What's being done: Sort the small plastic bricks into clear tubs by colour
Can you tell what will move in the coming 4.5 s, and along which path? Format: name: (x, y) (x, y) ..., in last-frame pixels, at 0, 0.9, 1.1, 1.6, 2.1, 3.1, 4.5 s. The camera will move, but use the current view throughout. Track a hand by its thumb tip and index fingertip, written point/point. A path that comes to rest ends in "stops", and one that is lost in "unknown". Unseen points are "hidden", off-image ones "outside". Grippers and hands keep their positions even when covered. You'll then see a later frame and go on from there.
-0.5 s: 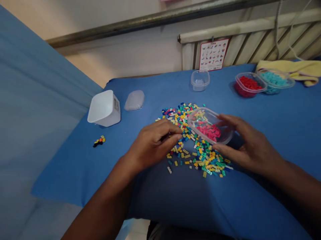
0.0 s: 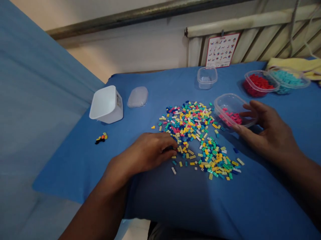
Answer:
clear tub of pink bricks: (235, 112) (231, 117) stops
left hand: (175, 153)/(177, 153) (175, 149)/(173, 154) (173, 150)/(174, 151) (179, 147)/(179, 150) (184, 146)/(188, 145) (192, 142)/(191, 145) (175, 133)/(177, 133)
right hand: (232, 129)/(249, 99) (237, 126)/(243, 107) (247, 118)/(248, 106) (250, 116)/(248, 106) (248, 118)/(247, 107) (249, 111)/(246, 105) unknown

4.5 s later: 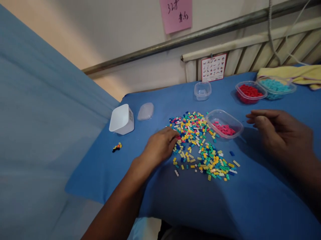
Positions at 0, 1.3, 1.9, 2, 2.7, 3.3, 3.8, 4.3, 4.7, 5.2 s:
small pink brick: (179, 138) (182, 143) (180, 138) (187, 138) (210, 151) hidden hidden hidden hidden hidden
left hand: (177, 140)/(179, 139) (179, 145)/(181, 145) (182, 140)/(182, 140) (191, 142)/(188, 141) (210, 152)/(209, 149) (179, 140)/(183, 140) (180, 143)/(185, 142) (184, 146)/(187, 146) (187, 147)/(196, 145) (187, 147)/(189, 148)

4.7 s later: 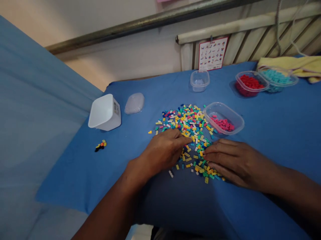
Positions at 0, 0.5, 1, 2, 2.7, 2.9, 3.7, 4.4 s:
small pink brick: hidden hidden hidden (209, 151) (230, 127) hidden hidden hidden
left hand: (182, 146)/(192, 143) (183, 145)/(185, 146) (183, 144)/(183, 147) (207, 150)/(203, 145) (187, 146)/(186, 150) (190, 148)/(191, 150) (158, 135)/(161, 137) (161, 140)/(163, 141)
right hand: (211, 167)/(204, 164) (210, 167)/(204, 164) (210, 165)/(205, 163) (211, 155)/(206, 151) (232, 134)/(227, 130) (219, 149)/(213, 145) (240, 132)/(234, 129) (238, 127)/(236, 119)

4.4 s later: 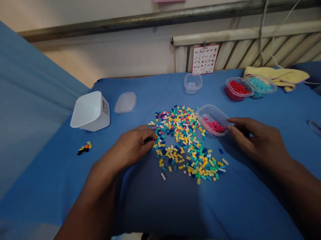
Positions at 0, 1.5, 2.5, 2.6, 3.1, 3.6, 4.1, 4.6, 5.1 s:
clear tub of pink bricks: (214, 120) (224, 115) stops
left hand: (154, 142)/(156, 143) (207, 165)/(197, 159) (186, 147)/(187, 130) (189, 153)/(189, 131) (187, 172)/(202, 170) (163, 144)/(166, 145) (162, 143)/(165, 143) (164, 143)/(165, 145) (162, 144)/(161, 147)
right hand: (229, 129)/(226, 122) (205, 167)/(198, 164) (198, 152)/(191, 135) (193, 155)/(186, 134) (196, 161)/(187, 148) (198, 173)/(191, 161) (195, 177)/(186, 160) (200, 166)/(193, 156) (201, 164)/(196, 157)

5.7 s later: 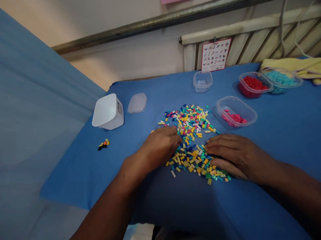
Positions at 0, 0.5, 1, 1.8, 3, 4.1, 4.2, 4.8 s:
clear tub of pink bricks: (236, 113) (236, 113) (236, 113) (236, 113) (235, 112) (233, 112) (231, 112) (227, 112)
small pink brick: hidden (200, 150) (210, 151) hidden hidden hidden hidden hidden
left hand: (177, 143)/(176, 147) (199, 151)/(195, 152) (211, 149)/(205, 143) (205, 142)/(200, 138) (171, 130)/(171, 127) (173, 130)/(175, 134) (173, 131)/(174, 134) (183, 126)/(185, 128)
right hand: (211, 163)/(205, 156) (208, 157)/(201, 149) (211, 147)/(204, 145) (209, 161)/(203, 162) (242, 119)/(243, 107) (241, 116)/(244, 106) (240, 116)/(243, 106) (236, 118)/(238, 106)

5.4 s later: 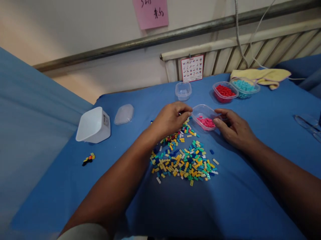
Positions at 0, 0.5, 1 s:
left hand: (190, 114)/(194, 114) (172, 150)/(173, 134) (180, 162)/(180, 145)
right hand: (213, 121)/(214, 112) (216, 121)/(217, 110) (180, 144)/(173, 133)

